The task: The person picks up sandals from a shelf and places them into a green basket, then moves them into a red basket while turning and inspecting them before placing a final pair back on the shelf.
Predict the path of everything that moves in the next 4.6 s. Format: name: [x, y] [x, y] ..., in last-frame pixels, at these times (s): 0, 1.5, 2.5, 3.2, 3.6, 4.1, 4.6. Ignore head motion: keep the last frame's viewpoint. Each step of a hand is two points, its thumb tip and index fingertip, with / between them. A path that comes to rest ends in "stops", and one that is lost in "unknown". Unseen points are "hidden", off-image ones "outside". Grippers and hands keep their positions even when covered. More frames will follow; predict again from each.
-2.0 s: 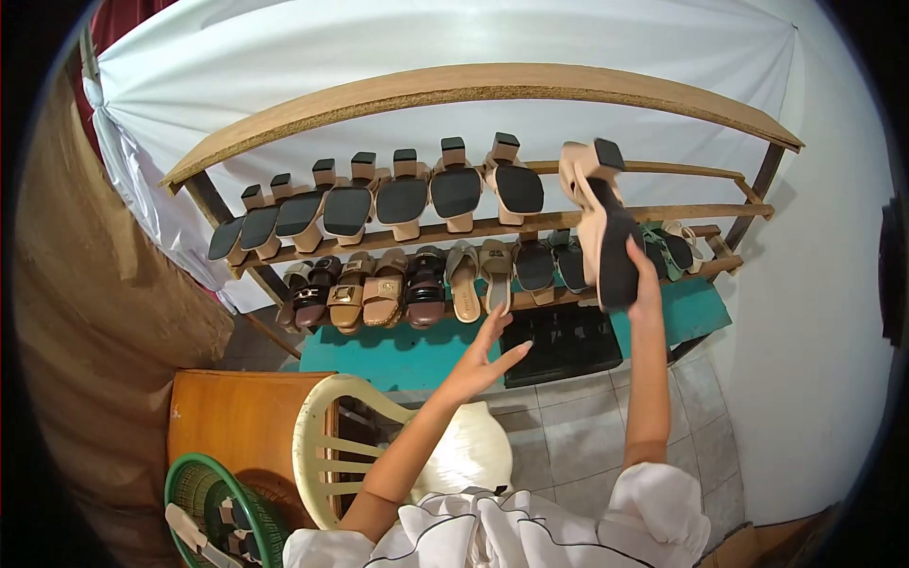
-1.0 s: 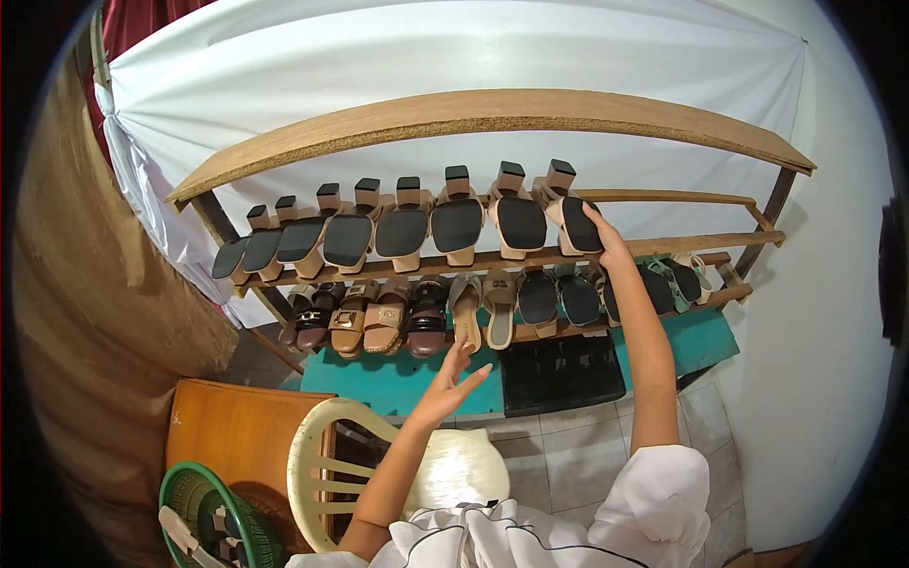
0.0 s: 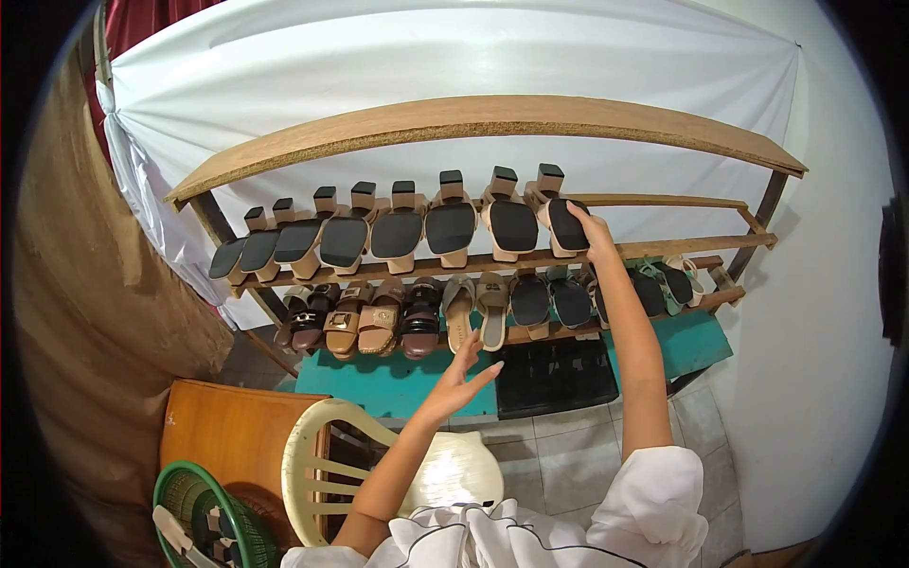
pair of beige block-heel sandals with black soles: [222, 523] [222, 523] [222, 523] [249, 520] [248, 522] [254, 520] [239, 524]
beige slide sandal with grey insole: [179, 538] [179, 538] [156, 540] [173, 540] [182, 539] stops
left hand: [497, 366]/[475, 331] [318, 423]/[280, 399] [171, 534]/[153, 526] [167, 540]/[152, 539] [179, 542]/[160, 538] [170, 538]/[158, 536] [166, 532]/[158, 527]
right hand: [570, 203]/[568, 215] [352, 360]/[354, 331] [201, 520]/[192, 510] [218, 532]/[220, 500] [222, 538]/[219, 502] [217, 531]/[235, 512] [206, 522]/[221, 515]

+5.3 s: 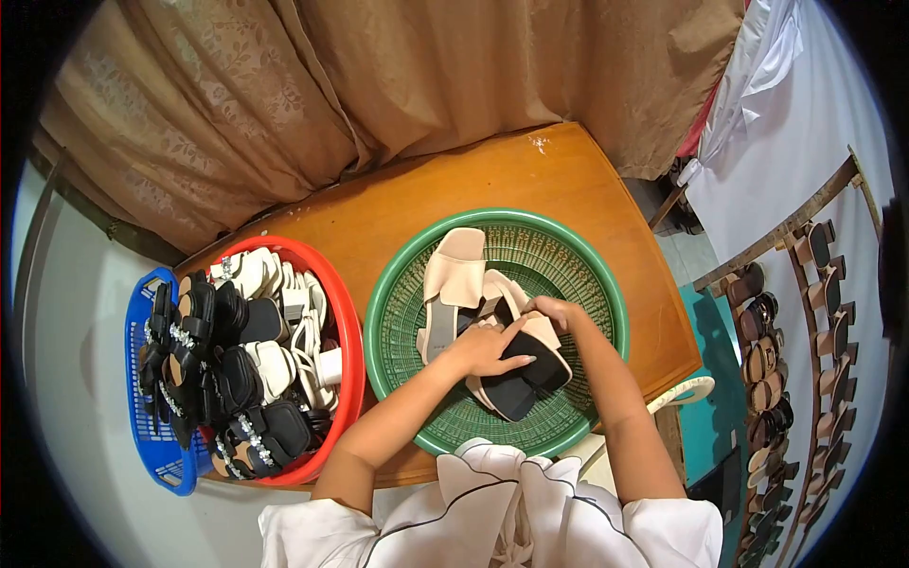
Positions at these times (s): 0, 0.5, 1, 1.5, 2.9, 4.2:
pair of beige block-heel sandals with black soles: [525, 341] [528, 336] [528, 341] [569, 362] outside hidden
left hand: [528, 362]/[521, 313] [519, 335]/[513, 298] [515, 309]/[493, 296] [516, 296]/[501, 277] unknown
right hand: [519, 308]/[514, 320] [504, 302]/[500, 319] [507, 318]/[507, 327] [571, 341]/[554, 348] outside unknown

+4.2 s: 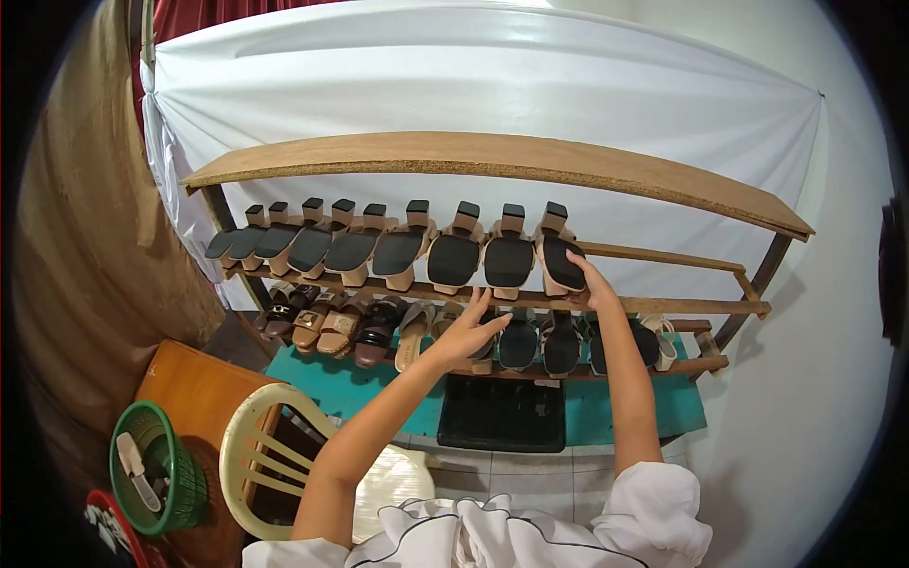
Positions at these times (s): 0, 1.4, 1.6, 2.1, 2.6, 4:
pair of beige block-heel sandals with black soles: [159, 483] [159, 483] [159, 483] [159, 483] [159, 483] [204, 481]
left hand: [509, 315]/[490, 287] [358, 378]/[327, 342] [271, 407]/[246, 388] [157, 489]/[141, 485] [162, 503]/[155, 501] [188, 463]/[195, 481]
right hand: [568, 250]/[562, 265] [382, 356]/[395, 316] [317, 386]/[322, 347] [187, 452]/[177, 421] [169, 484]/[164, 473] [193, 485]/[188, 473]

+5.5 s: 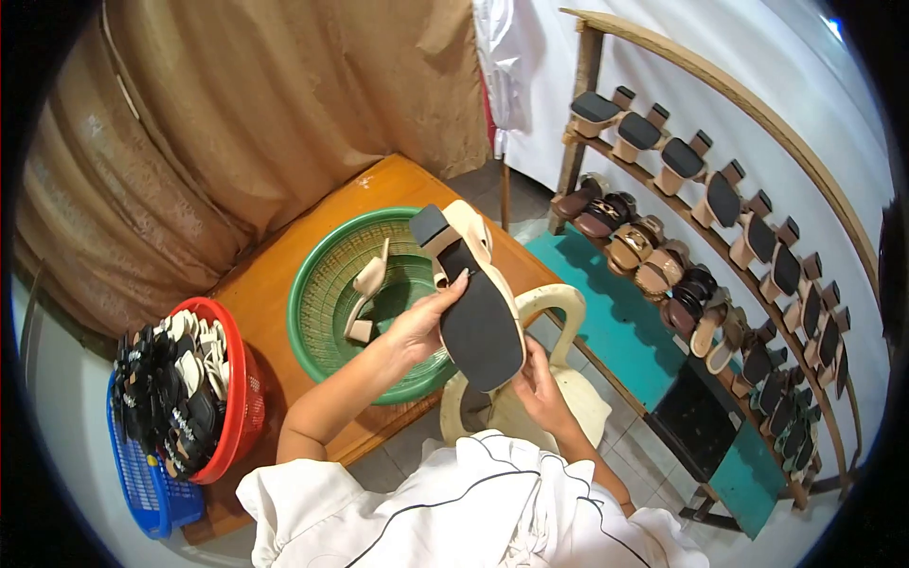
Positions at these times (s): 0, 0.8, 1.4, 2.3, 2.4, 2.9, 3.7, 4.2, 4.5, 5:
pair of beige block-heel sandals with black soles: [472, 298] [732, 390] [816, 444] [845, 388] stops
left hand: [462, 276]/[479, 288] [748, 407]/[736, 399] [816, 425]/[820, 399] unknown
right hand: [511, 377]/[520, 336] [720, 459]/[735, 427] [797, 493]/[799, 477] [856, 399]/[846, 395] [855, 400]/[846, 395] [857, 402]/[845, 401] [780, 396]/[806, 396] [555, 375]/[596, 337] [447, 388]/[453, 345] [439, 385]/[447, 355]

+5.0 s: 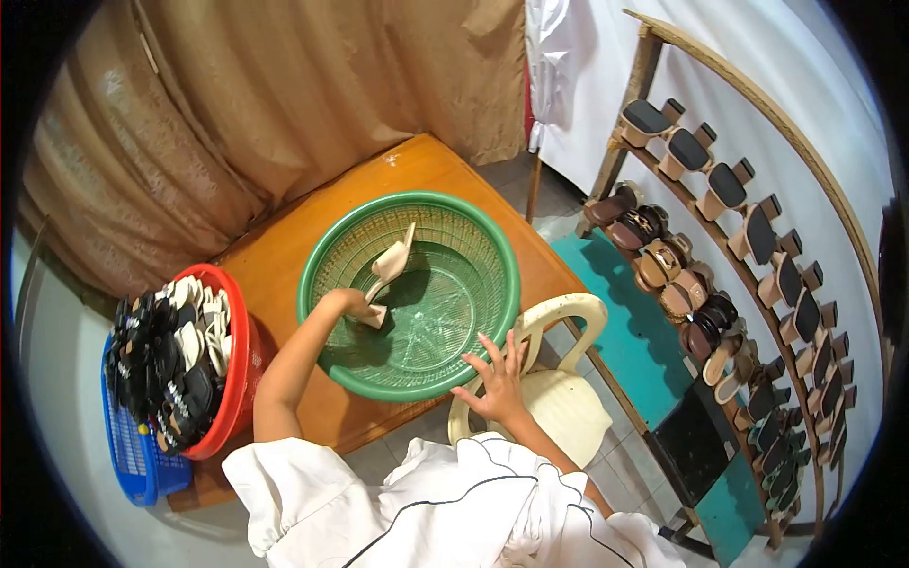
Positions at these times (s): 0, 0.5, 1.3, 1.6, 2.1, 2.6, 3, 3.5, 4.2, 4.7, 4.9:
beige slide sandal with grey insole: [386, 273] [396, 267] [517, 302] [547, 311] [613, 296] [612, 260] [604, 266] [578, 253] [653, 121] [656, 90] [655, 95]
left hand: [377, 317]/[360, 312] [380, 291]/[377, 278] [492, 266]/[508, 257] [529, 270]/[545, 267] [604, 245]/[614, 242] [600, 207]/[610, 194] [601, 205]/[610, 150] [592, 198]/[586, 149] [589, 218]/[568, 189] [574, 215]/[555, 177] [565, 210]/[545, 174]
right hand: [454, 390]/[466, 359] [454, 390]/[464, 359] [581, 356]/[529, 341] [591, 357]/[536, 344] [586, 368]/[565, 352] [608, 367]/[590, 344] [594, 366]/[576, 345] [598, 348]/[577, 335] [656, 165]/[649, 162] [653, 108]/[649, 109] [650, 110]/[646, 110]

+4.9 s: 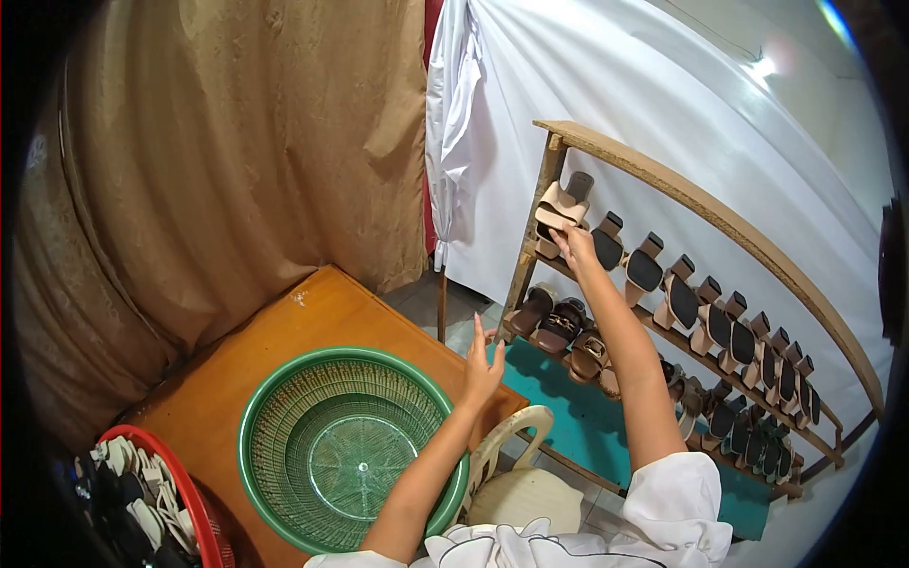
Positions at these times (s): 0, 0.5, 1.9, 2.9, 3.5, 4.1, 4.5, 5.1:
round green plastic basket: [354, 453] [354, 453] [352, 462] [298, 473] [202, 398] [147, 386] stops
red plastic basket of black and white sandals: [149, 504] [149, 504] [149, 504] [149, 504] [149, 504] [149, 504] [166, 535] [168, 540]
left hand: [502, 345]/[476, 315] [501, 345]/[478, 315] [429, 435]/[416, 407] outside unknown
right hand: [563, 221]/[558, 221] [568, 224]/[564, 222] [465, 528]/[438, 495] [374, 549]/[341, 535] [257, 448]/[229, 426] [191, 437]/[163, 418] [160, 460]/[172, 455] [184, 499]/[192, 499]

